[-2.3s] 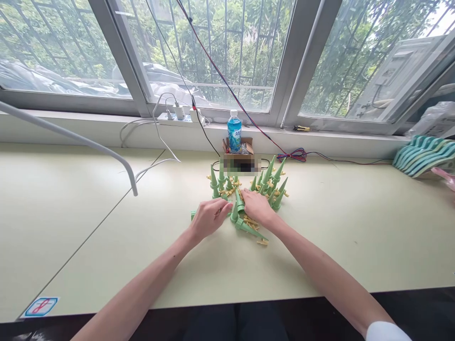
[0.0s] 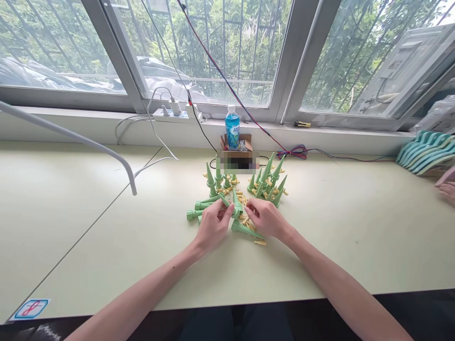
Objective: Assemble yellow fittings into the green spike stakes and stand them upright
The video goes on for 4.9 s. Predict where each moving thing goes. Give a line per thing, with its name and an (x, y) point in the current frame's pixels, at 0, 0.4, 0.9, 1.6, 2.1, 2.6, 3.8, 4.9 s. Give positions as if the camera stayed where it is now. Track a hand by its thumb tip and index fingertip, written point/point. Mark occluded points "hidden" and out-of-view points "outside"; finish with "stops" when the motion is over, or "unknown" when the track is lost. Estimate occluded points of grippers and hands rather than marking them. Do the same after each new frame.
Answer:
green spike stake: (225, 202) (227, 203) (228, 205) (235, 202) (230, 203) (232, 203) (232, 211) (236, 206)
left hand: (234, 206)/(232, 212) (236, 206)/(234, 212) (236, 208)/(235, 213) (236, 211)/(234, 214) (232, 208)/(228, 217) (233, 209)/(225, 220) (234, 216)/(238, 214) (231, 207)/(233, 200)
right hand: (248, 209)/(249, 214) (246, 210)/(242, 211) (245, 210)/(242, 210) (244, 207)/(243, 211) (239, 210)/(237, 211) (239, 209)/(242, 217) (242, 206)/(249, 219) (247, 202)/(251, 214)

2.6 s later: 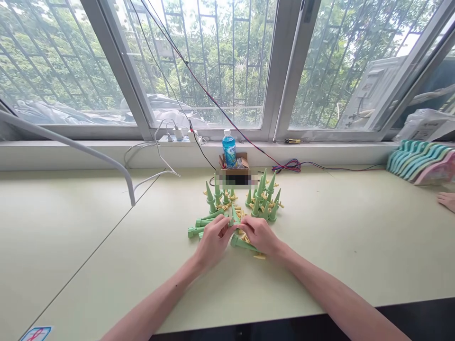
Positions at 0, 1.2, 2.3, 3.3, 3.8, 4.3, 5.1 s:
green spike stake: (233, 219) (234, 226) (237, 222) (236, 225) (236, 229) (237, 228) (235, 225)
left hand: (234, 225)/(227, 236) (235, 232)/(240, 230) (232, 222)/(234, 216) (239, 230)/(239, 218) (239, 227)/(239, 218) (240, 229)/(240, 219) (230, 215)/(237, 242)
right hand: (240, 224)/(244, 233) (242, 221)/(251, 234) (247, 217)/(252, 229) (247, 221)/(253, 234) (246, 222)/(253, 235) (246, 221)/(252, 236) (246, 227)/(247, 235)

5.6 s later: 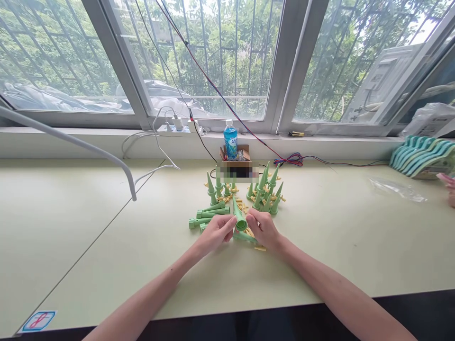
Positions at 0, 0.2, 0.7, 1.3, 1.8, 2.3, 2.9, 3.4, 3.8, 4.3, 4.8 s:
left hand: (238, 217)/(235, 234) (242, 224)/(237, 229) (240, 222)/(243, 216) (239, 216)/(234, 230) (242, 224)/(243, 221) (239, 220)/(235, 216) (231, 207)/(233, 222) (233, 210)/(237, 226) (237, 216)/(244, 217) (238, 224)/(247, 209) (235, 211)/(235, 226)
right hand: (248, 216)/(255, 226) (247, 214)/(255, 227) (248, 213)/(252, 227) (246, 215)/(251, 228) (248, 214)/(251, 233) (251, 215)/(253, 227) (247, 216)/(243, 223) (245, 219)/(241, 224) (246, 217)/(248, 226) stops

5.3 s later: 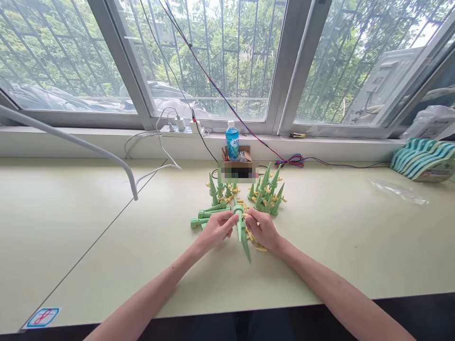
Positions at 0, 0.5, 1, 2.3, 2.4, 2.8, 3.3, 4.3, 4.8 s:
left hand: (240, 216)/(234, 229) (242, 224)/(245, 216) (240, 219)/(236, 214) (241, 225)/(241, 222) (241, 225)/(241, 222) (241, 221)/(241, 211) (233, 211)/(233, 230) (240, 219)/(237, 235) (244, 230)/(242, 231)

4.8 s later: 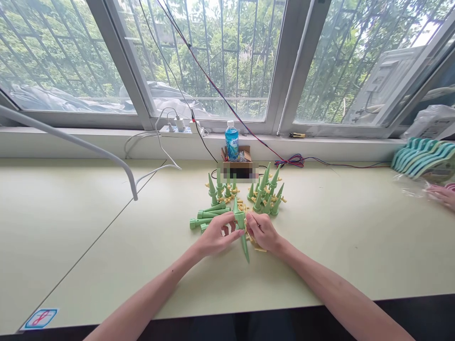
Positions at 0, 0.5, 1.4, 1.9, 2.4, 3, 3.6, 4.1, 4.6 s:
left hand: (244, 230)/(241, 232) (243, 230)/(243, 231) (236, 211)/(234, 225) (237, 212)/(239, 227) (244, 226)/(234, 231) (242, 222)/(241, 216) (238, 214)/(234, 229) (242, 223)/(237, 225) (241, 223)/(243, 218)
right hand: (248, 215)/(252, 231) (248, 215)/(252, 233) (246, 217)/(247, 227) (245, 219)/(242, 225) (247, 218)/(254, 229) (247, 216)/(254, 228) (245, 219)/(243, 225) (246, 219)/(249, 231) (248, 217)/(252, 231)

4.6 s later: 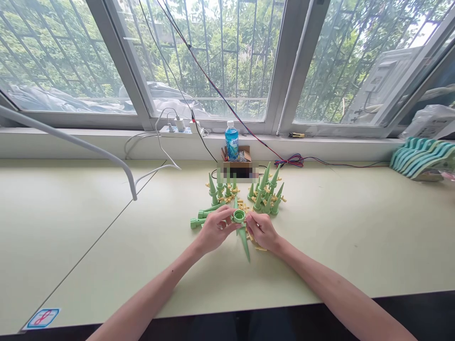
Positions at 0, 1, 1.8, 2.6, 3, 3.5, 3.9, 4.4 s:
left hand: (242, 223)/(243, 217) (235, 220)/(245, 212) (235, 209)/(239, 237) (240, 221)/(235, 232) (243, 228)/(239, 232) (241, 222)/(236, 227) (240, 219)/(241, 217) (236, 211)/(236, 230)
right hand: (248, 217)/(252, 230) (248, 214)/(249, 226) (248, 216)/(245, 223) (244, 218)/(249, 228) (245, 216)/(251, 229) (245, 214)/(250, 227) (246, 213)/(249, 225) (246, 215)/(246, 224)

